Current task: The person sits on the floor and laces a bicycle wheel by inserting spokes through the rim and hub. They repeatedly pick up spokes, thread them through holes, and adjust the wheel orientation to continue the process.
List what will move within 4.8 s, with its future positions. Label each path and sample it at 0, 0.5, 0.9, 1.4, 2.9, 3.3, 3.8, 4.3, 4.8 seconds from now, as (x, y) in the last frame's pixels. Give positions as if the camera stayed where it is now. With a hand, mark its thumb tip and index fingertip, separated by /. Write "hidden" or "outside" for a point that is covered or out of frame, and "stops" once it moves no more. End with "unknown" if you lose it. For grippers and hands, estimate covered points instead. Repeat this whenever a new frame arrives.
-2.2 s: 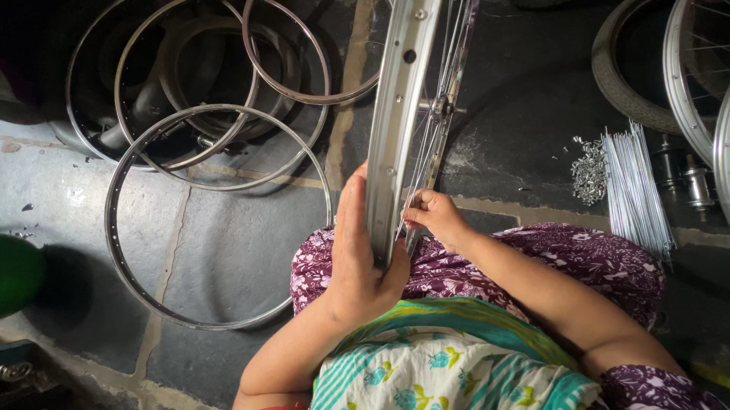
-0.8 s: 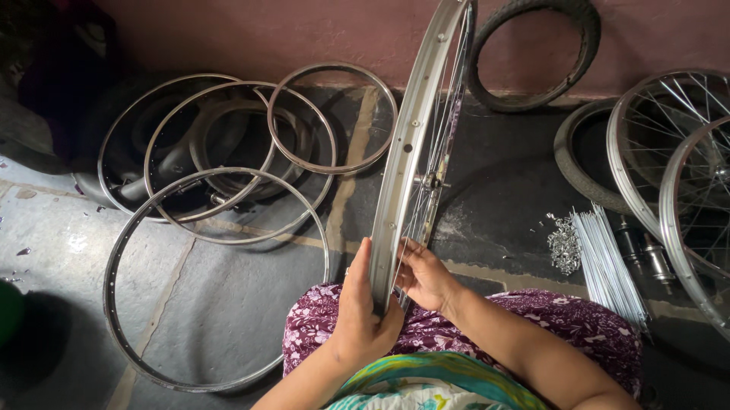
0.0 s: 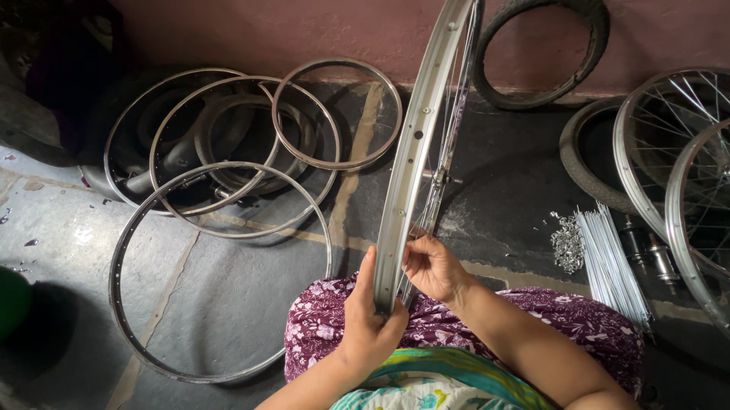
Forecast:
partly laced silver bicycle wheel: (424, 163) (426, 164) (426, 161) (427, 153) (426, 151) (430, 149) stops
left hand: (395, 301)/(369, 248) (397, 297)/(370, 246) (410, 300)/(379, 236) (423, 267)/(424, 238) (414, 277)/(429, 233) (419, 279)/(434, 236) (423, 282)/(437, 239) (425, 280)/(438, 237) (427, 277)/(438, 235)
right hand: (408, 240)/(399, 227) (405, 249)/(412, 230) (410, 232)/(412, 224) (426, 220)/(425, 212) (505, 241)/(505, 240) (497, 240)/(502, 243) (498, 238)/(497, 235) (495, 237)/(492, 235) (494, 236)/(492, 230)

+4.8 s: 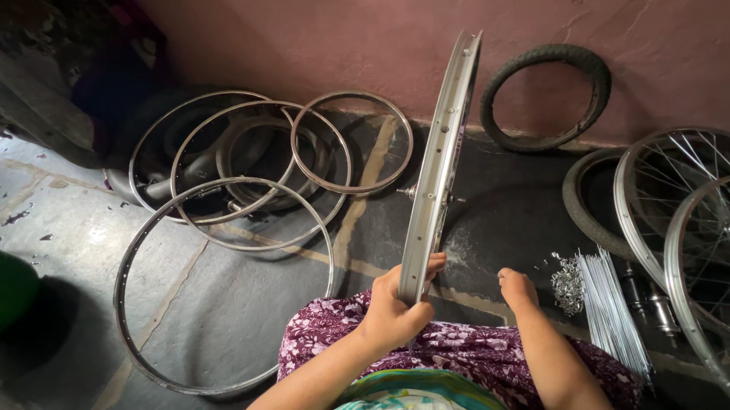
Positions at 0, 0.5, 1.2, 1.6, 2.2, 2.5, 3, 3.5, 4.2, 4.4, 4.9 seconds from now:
right hand: (495, 271)/(493, 265) (493, 274)/(493, 271) (491, 279)/(492, 276) stops

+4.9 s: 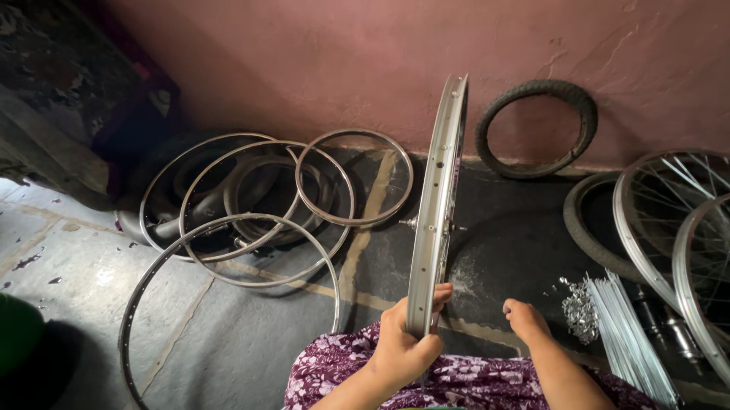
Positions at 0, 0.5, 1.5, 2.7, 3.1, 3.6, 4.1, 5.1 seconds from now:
partly laced silver bicycle wheel: (436, 213) (437, 213) (437, 213) (457, 229) (457, 236) (461, 239) (466, 241) (481, 245)
left hand: (432, 335)/(444, 294) (433, 339)/(445, 296) (433, 336)/(446, 293) (492, 306)/(504, 302) (497, 307)/(505, 314) (506, 335)/(508, 351) (503, 338)/(515, 347) (526, 339)/(527, 343)
right hand: (500, 307)/(498, 305) (502, 310)/(500, 306) (486, 298)/(483, 292) outside outside outside outside outside

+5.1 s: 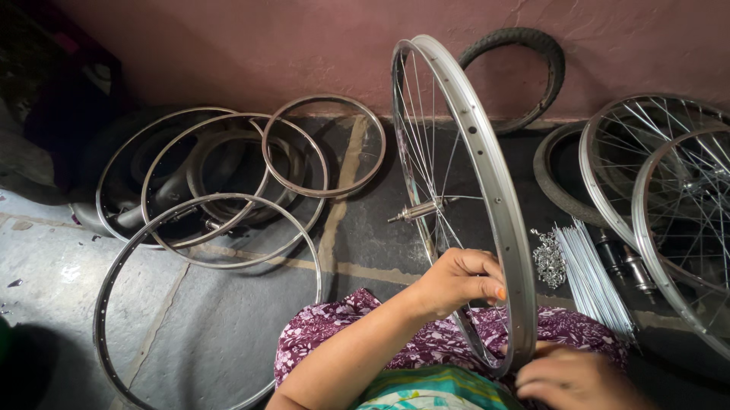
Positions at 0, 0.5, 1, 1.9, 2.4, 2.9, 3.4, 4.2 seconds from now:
left hand: (502, 290)/(504, 294) (499, 288)/(503, 285) (500, 286)/(508, 281) (493, 278)/(501, 277) (490, 277)/(495, 279) stops
right hand: (533, 391)/(524, 383) (537, 304)/(538, 286) (516, 295)/(521, 286) (506, 294)/(511, 282) (503, 292)/(512, 284) (503, 289)/(511, 281) (506, 291)/(511, 282) (504, 286)/(508, 275)

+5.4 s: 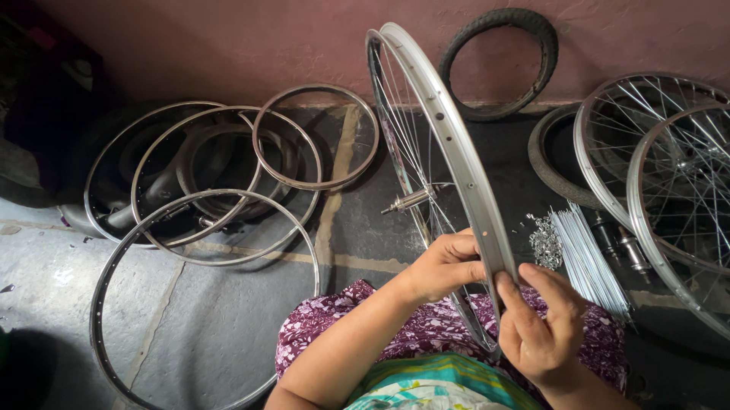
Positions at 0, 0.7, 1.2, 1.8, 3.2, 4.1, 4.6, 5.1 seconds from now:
partly laced silver bicycle wheel: (440, 190) (442, 190) (432, 188) (433, 182) (403, 189) (361, 202) (347, 202) (356, 204)
left hand: (491, 270)/(502, 265) (492, 269)/(506, 269) (476, 267)/(484, 261) (468, 270)/(471, 244) (314, 310)/(331, 314) (206, 404)/outside (195, 406)/outside outside
right hand: (512, 291)/(502, 277) (518, 302)/(552, 274) (501, 302)/(528, 280) (481, 294)/(515, 271) (430, 225)/(430, 211) (474, 200)/(478, 187) (473, 193)/(478, 184) (479, 190)/(484, 174)

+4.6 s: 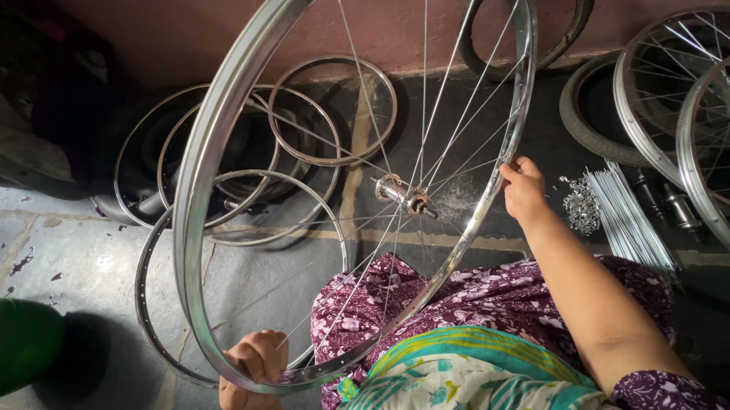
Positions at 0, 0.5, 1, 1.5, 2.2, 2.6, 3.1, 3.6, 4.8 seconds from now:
partly laced silver bicycle wheel: (371, 177) (379, 178) (354, 179) (344, 183) (362, 183) (364, 183) (406, 172) (470, 161) (509, 147)
left hand: (243, 374)/(256, 381) (254, 396)/(271, 391) (262, 393)/(272, 393) (217, 387)/(258, 406) (245, 395)/(261, 407) (239, 394)/(275, 391) (300, 355)/(326, 352) (372, 276)/(401, 256) (554, 125)/(560, 127)
right hand: (499, 160)/(503, 150) (505, 156)/(510, 139) (489, 120)/(483, 101) (496, 100)/(496, 94) (506, 111)/(511, 96) (504, 110)/(507, 101) (488, 134)/(492, 113) (518, 167)/(536, 132) (570, 138)/(569, 119)

